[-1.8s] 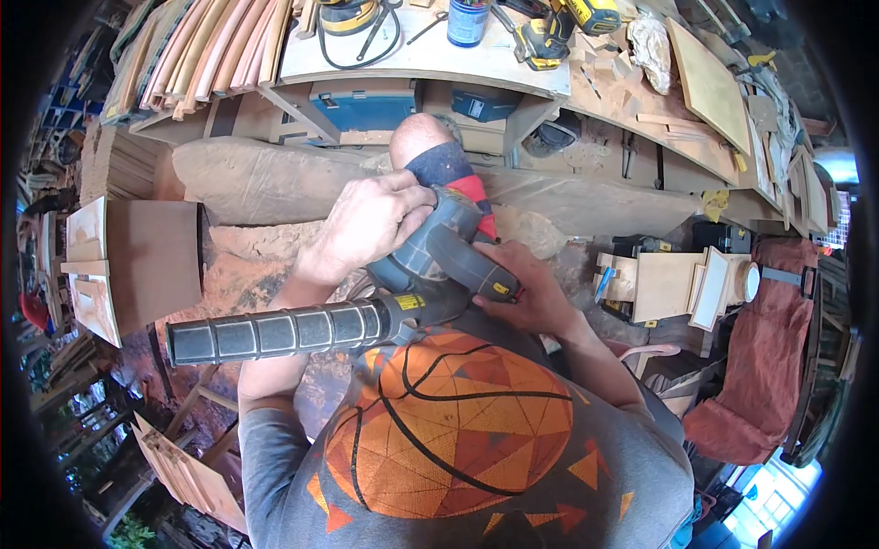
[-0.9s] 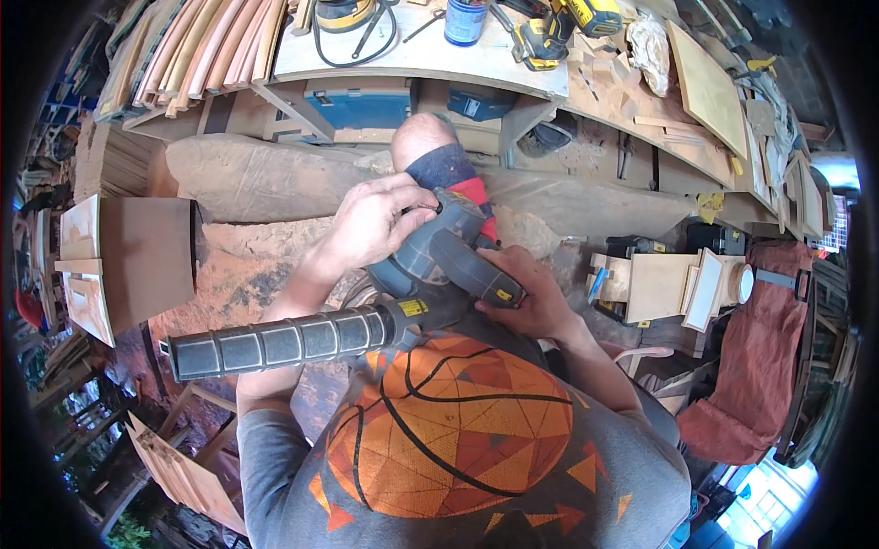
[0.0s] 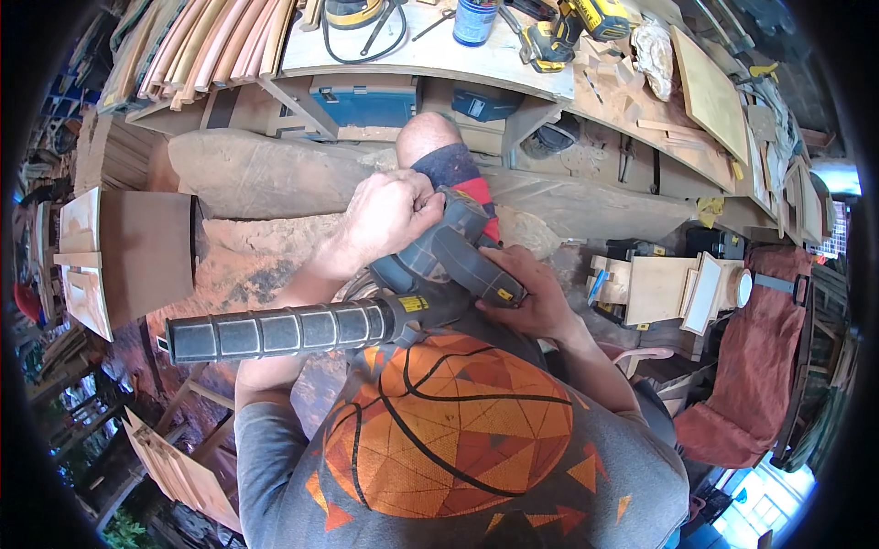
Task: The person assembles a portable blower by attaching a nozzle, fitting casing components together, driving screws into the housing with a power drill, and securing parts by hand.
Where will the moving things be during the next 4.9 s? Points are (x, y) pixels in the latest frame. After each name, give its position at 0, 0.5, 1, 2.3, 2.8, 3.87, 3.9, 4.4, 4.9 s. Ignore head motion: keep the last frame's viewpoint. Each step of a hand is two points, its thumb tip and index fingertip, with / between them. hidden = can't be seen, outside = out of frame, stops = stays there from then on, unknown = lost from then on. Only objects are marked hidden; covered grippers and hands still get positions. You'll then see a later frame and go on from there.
grey portable blower with ribbed nozzle: (426, 274) (427, 278) (458, 281) (456, 280) (453, 271) (443, 266) stops
small black screw cap: (443, 207) (442, 209) (469, 213) (469, 215) (471, 206) hidden hidden (456, 198) (453, 202)
left hand: (438, 202)/(422, 205) (432, 216)/(433, 198) (455, 223)/(458, 208) (451, 215)/(460, 208) (457, 210)/(463, 201) (442, 211)/(453, 198) (443, 210)/(453, 198) (447, 210)/(448, 193) (450, 213)/(448, 189)
right hand: (484, 306)/(481, 250) (487, 311)/(485, 254) (518, 313)/(513, 261) (518, 318)/(518, 267) (516, 309)/(512, 258) (507, 302)/(499, 246) (507, 301)/(498, 245) (503, 299)/(497, 250) (503, 302)/(497, 260)

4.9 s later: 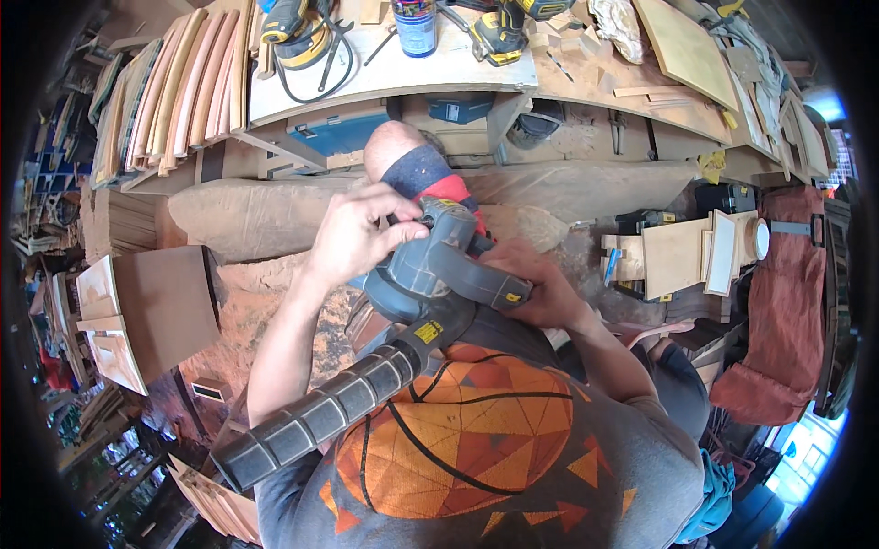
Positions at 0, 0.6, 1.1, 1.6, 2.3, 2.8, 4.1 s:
grey portable blower with ribbed nozzle: (426, 288) (426, 290) (425, 287) (426, 284) (430, 289) (427, 297) (430, 306)
small black screw cap: (426, 221) (431, 222) (426, 219) (413, 226) (393, 237) (418, 245) (421, 250)
left hand: (424, 234)/(418, 210) (423, 224)/(424, 216) (424, 223)/(422, 203) (388, 208)/(391, 185) (401, 242)/(386, 197) (428, 252)/(369, 184) (430, 267)/(418, 246)
right hand: (497, 309)/(482, 269) (499, 311)/(482, 273) (498, 309)/(480, 268) (499, 305)/(481, 267) (504, 309)/(483, 272) (521, 305)/(490, 257) (441, 251)/(438, 246)

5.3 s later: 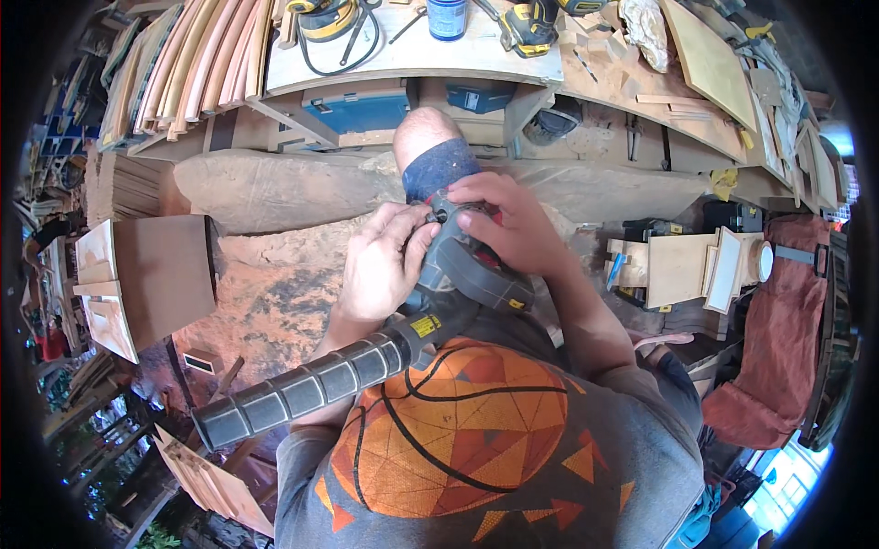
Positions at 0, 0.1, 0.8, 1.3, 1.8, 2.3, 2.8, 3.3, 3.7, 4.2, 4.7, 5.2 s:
right hand: (467, 220)/(455, 196) (476, 237)/(466, 207) (476, 309)/(465, 254) (471, 313)/(461, 257) (469, 315)/(458, 258) (471, 316)/(460, 259) (473, 315)/(462, 258) (471, 314)/(460, 258) (471, 314)/(460, 258) (475, 315)/(463, 258) (478, 312)/(468, 256) (479, 304)/(464, 256)

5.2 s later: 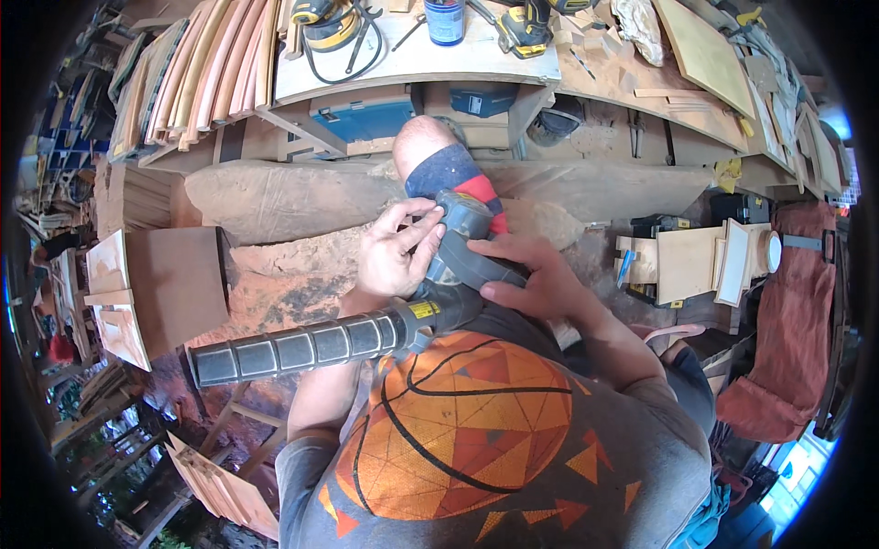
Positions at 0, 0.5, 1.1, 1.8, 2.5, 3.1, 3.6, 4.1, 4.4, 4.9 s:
grey portable blower with ribbed nozzle: (445, 281) (459, 278) (482, 267) (459, 263) (455, 271) (458, 267) (458, 269) (460, 265) (443, 264) (427, 249)
left hand: (437, 230)/(441, 213) (443, 233)/(449, 212) (444, 218)/(445, 203) (504, 431)/(548, 344) (505, 447)/(532, 365) (511, 436)/(548, 358) (523, 435)/(556, 356) (525, 397)/(545, 327) (491, 386)/(528, 309) (410, 370)/(487, 282)
right hand: (486, 295)/(470, 247) (464, 215)/(446, 206) (495, 200)/(479, 194) (513, 203)/(510, 188) (514, 208)/(509, 197) (519, 192)/(515, 188) (512, 205)/(503, 197) (511, 204)/(513, 190) (507, 206)/(493, 191) (504, 196)/(488, 184)

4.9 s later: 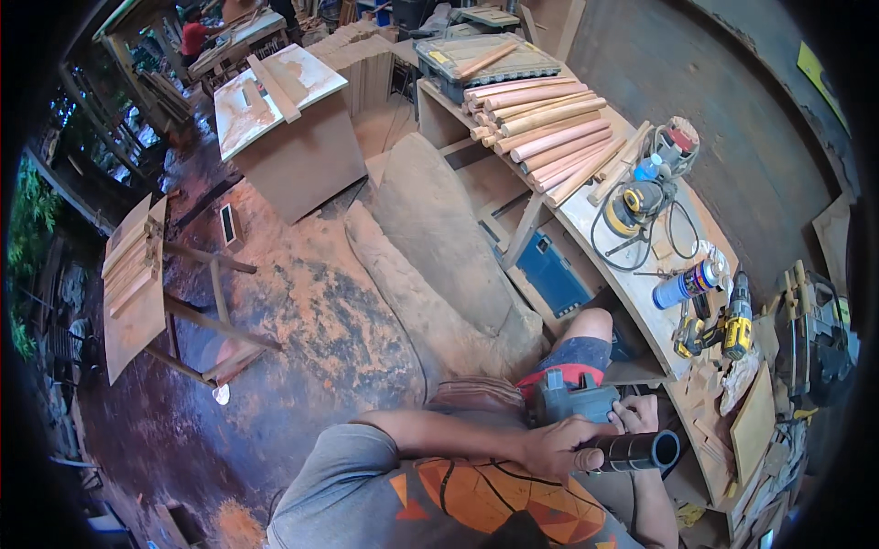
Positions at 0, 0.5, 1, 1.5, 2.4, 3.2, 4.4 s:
grey portable blower with ribbed nozzle: (577, 409) (587, 414) (582, 420) (585, 433) (585, 438) (593, 418) (552, 410)
left hand: (597, 463)/(614, 453) (583, 449)/(604, 439) (558, 417)/(589, 430) (592, 501)/(614, 474) (591, 534)/(622, 500) (598, 499)/(619, 474) (578, 377)/(575, 373)
right hand: (612, 419)/(616, 406) (613, 427)/(621, 409) (617, 414)/(611, 400) (622, 427)/(625, 420) (637, 451)/(627, 434) (631, 444)/(639, 418) (563, 429)/(593, 409)

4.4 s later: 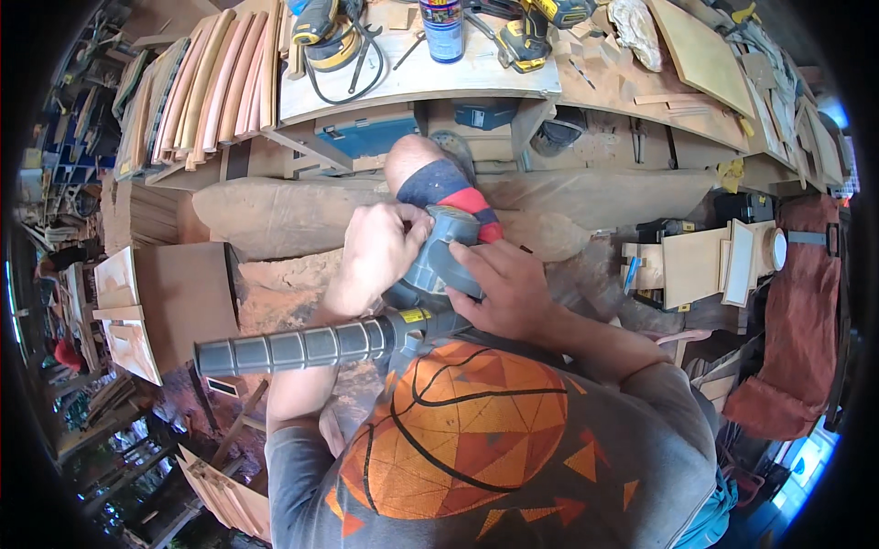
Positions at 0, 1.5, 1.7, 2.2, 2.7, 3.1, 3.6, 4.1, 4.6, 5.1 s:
grey portable blower with ribbed nozzle: (429, 285) (425, 285) (432, 293) (466, 249) (451, 267) (439, 278) (419, 277) (417, 267) (446, 251) (452, 252)
left hand: (424, 225)/(421, 222) (411, 228)/(413, 223) (438, 234)/(434, 226) (454, 202)/(447, 197) (456, 219)/(458, 209) (434, 218)/(442, 205) (277, 314)/(316, 260) (480, 378)/(456, 320) (566, 347)/(554, 291) (569, 355)/(551, 297)
right hand: (459, 291)/(457, 248) (459, 296)/(453, 253) (463, 291)/(456, 246) (459, 206)/(441, 189) (467, 226)/(440, 211) (466, 234)/(445, 216) (461, 211)/(445, 203) (476, 192)/(464, 186) (525, 193)/(520, 190) (543, 195)/(514, 192)

